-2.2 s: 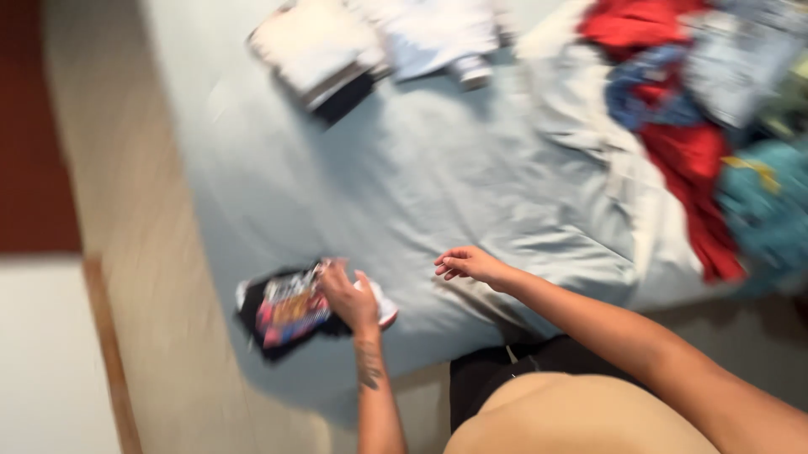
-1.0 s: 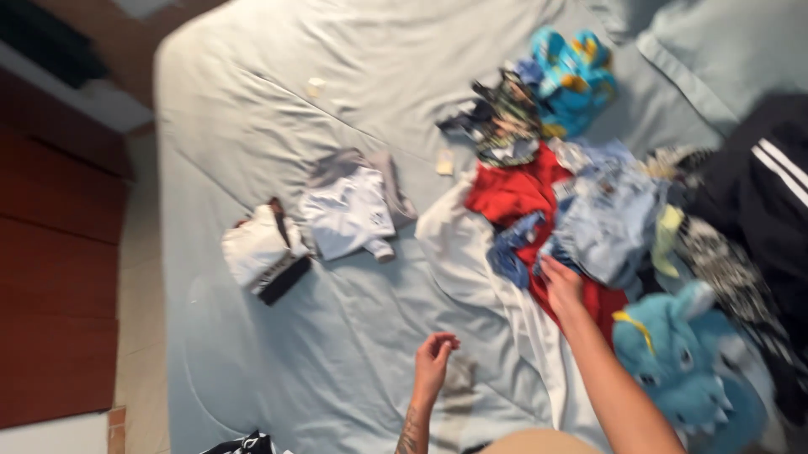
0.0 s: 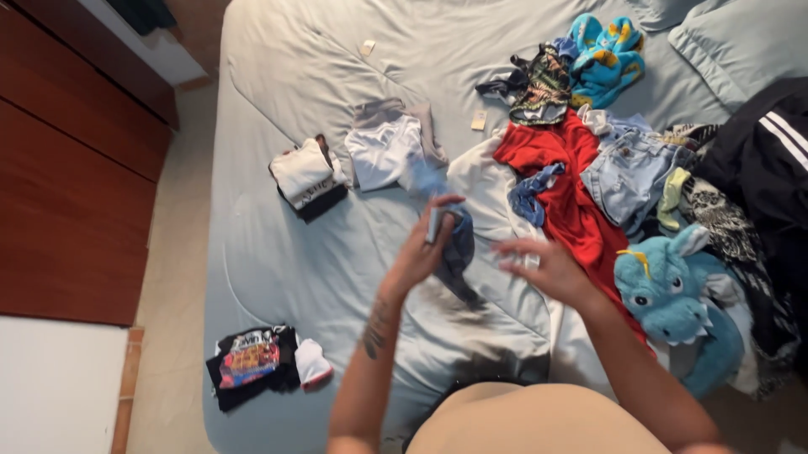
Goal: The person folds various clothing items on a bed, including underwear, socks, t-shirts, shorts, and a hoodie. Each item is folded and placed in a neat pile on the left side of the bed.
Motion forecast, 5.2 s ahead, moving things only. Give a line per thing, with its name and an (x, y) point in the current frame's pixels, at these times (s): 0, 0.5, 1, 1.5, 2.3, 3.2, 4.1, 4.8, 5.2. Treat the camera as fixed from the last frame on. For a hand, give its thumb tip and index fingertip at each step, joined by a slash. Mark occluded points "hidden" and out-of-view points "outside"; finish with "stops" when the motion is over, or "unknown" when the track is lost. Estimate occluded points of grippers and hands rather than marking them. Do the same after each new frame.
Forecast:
blue patterned boxer briefs: (444, 227) (426, 284) (410, 252) (456, 225) (462, 256) (480, 335) (435, 322) (289, 350) (265, 374)
left hand: (450, 219)/(461, 197) (395, 195)/(402, 190) (296, 209)/(300, 244) (405, 213)/(419, 195) (423, 249)/(417, 236) (447, 348)/(450, 343) (390, 311)/(388, 321) (278, 342)/(247, 334) (429, 323)/(417, 298)
right hand: (500, 272)/(496, 253) (438, 271)/(435, 251) (520, 221)/(521, 212) (447, 185)/(445, 206) (478, 203)/(475, 203) (505, 326)/(500, 313) (431, 308)/(436, 306) (342, 364)/(332, 346) (426, 333)/(417, 318)

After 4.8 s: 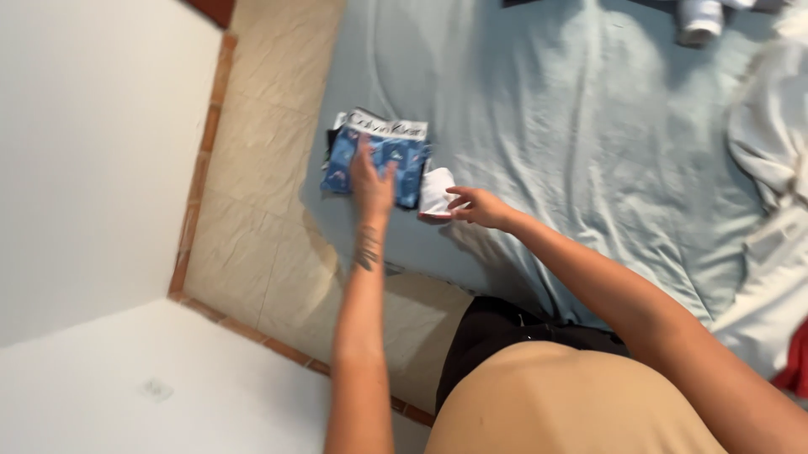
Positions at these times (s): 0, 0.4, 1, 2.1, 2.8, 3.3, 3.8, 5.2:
blue patterned boxer briefs: (376, 159) (356, 171) stops
light denim shorts: outside outside outside outside outside outside outside (609, 216)
left hand: (397, 162)/(368, 140) (592, 226)/(596, 191) outside outside (779, 207)/outside (789, 219)/(762, 172) (787, 354)/outside (564, 261)/(551, 262)
right hand: (454, 215)/(447, 190) (575, 234)/(571, 210) (785, 254)/(804, 240) outside/(806, 383) outside outside outside (577, 210)/(573, 179)

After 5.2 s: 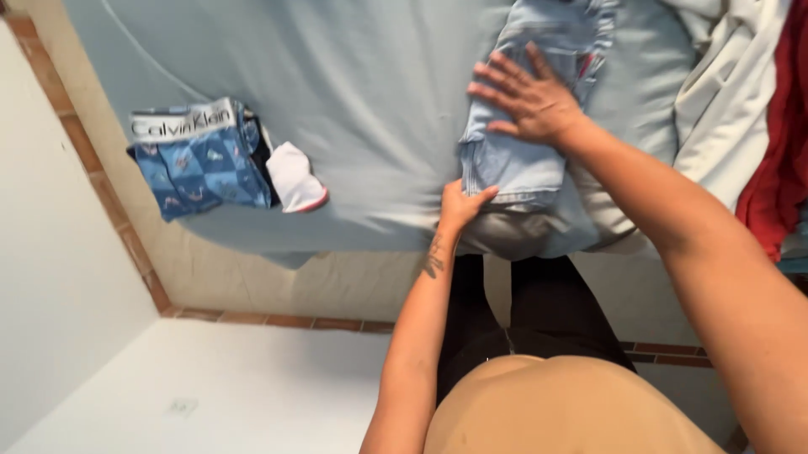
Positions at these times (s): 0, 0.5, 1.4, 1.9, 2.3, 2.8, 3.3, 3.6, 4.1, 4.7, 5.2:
light denim shorts: (537, 113) (535, 98) (263, 11) stops
red zip-neck sweatshirt: (780, 151) (780, 151) (780, 151) (780, 151) (780, 151) outside hidden outside outside outside outside
left hand: (494, 191)/(483, 192) (521, 196)/(520, 194) (252, 105)/(198, 88) (638, 108)/(662, 83) (708, 71)/(731, 49) (795, 35)/outside outside (732, 180)/(626, 46) (607, 57)/(483, 17) (750, 148)/(661, 107) (705, 203)/(650, 141)
right hand: (486, 131)/(470, 84) (584, 33)/(611, 25) (427, 97)/(432, 60) (732, 93)/(751, 65) outside outside outside outside outside (690, 168)/(738, 155) outside

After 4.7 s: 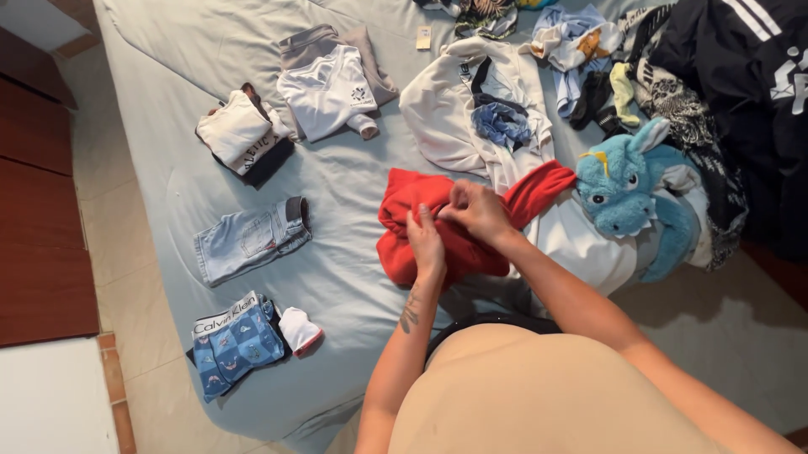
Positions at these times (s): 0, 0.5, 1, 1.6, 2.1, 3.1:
red zip-neck sweatshirt: (448, 227) (443, 212) (451, 216) (396, 172) (409, 201) (729, 246)
left hand: (428, 197)/(415, 204) (426, 219)/(412, 214) (468, 202)/(460, 181) (410, 203)/(374, 166) (309, 203)/(272, 177) (568, 151)/(563, 145)
right hand: (439, 218)/(451, 206) (490, 135)/(514, 134) (461, 154)/(486, 148) (430, 116)/(441, 95) (532, 129)/(479, 60) outside

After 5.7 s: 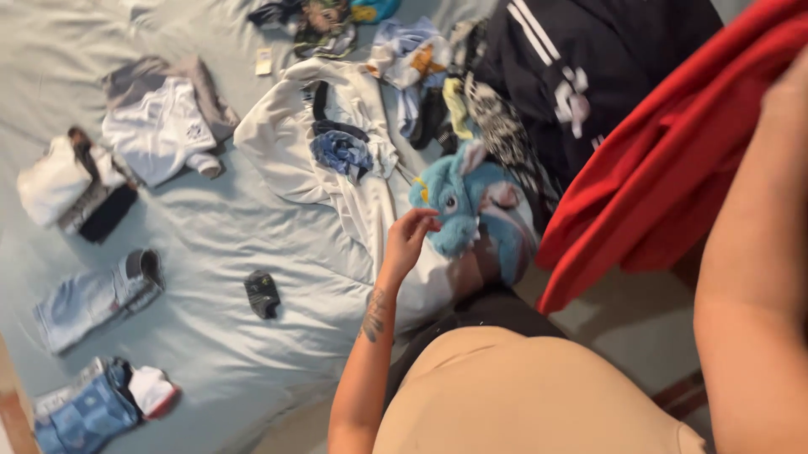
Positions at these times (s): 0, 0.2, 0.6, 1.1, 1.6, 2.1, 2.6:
small dark sock: (261, 294) (261, 294) (272, 287) (322, 196) hidden hidden hidden
light blue shirt: (404, 59) (404, 59) (404, 59) (423, 48) (363, 47) (366, 94) (295, 217)
left hand: (431, 222)/(440, 216) (393, 238)/(395, 228) (299, 293)/(293, 289) (349, 223)/(334, 211) (379, 177)/(322, 160) (301, 199)/(311, 194) (250, 184)/(237, 169)

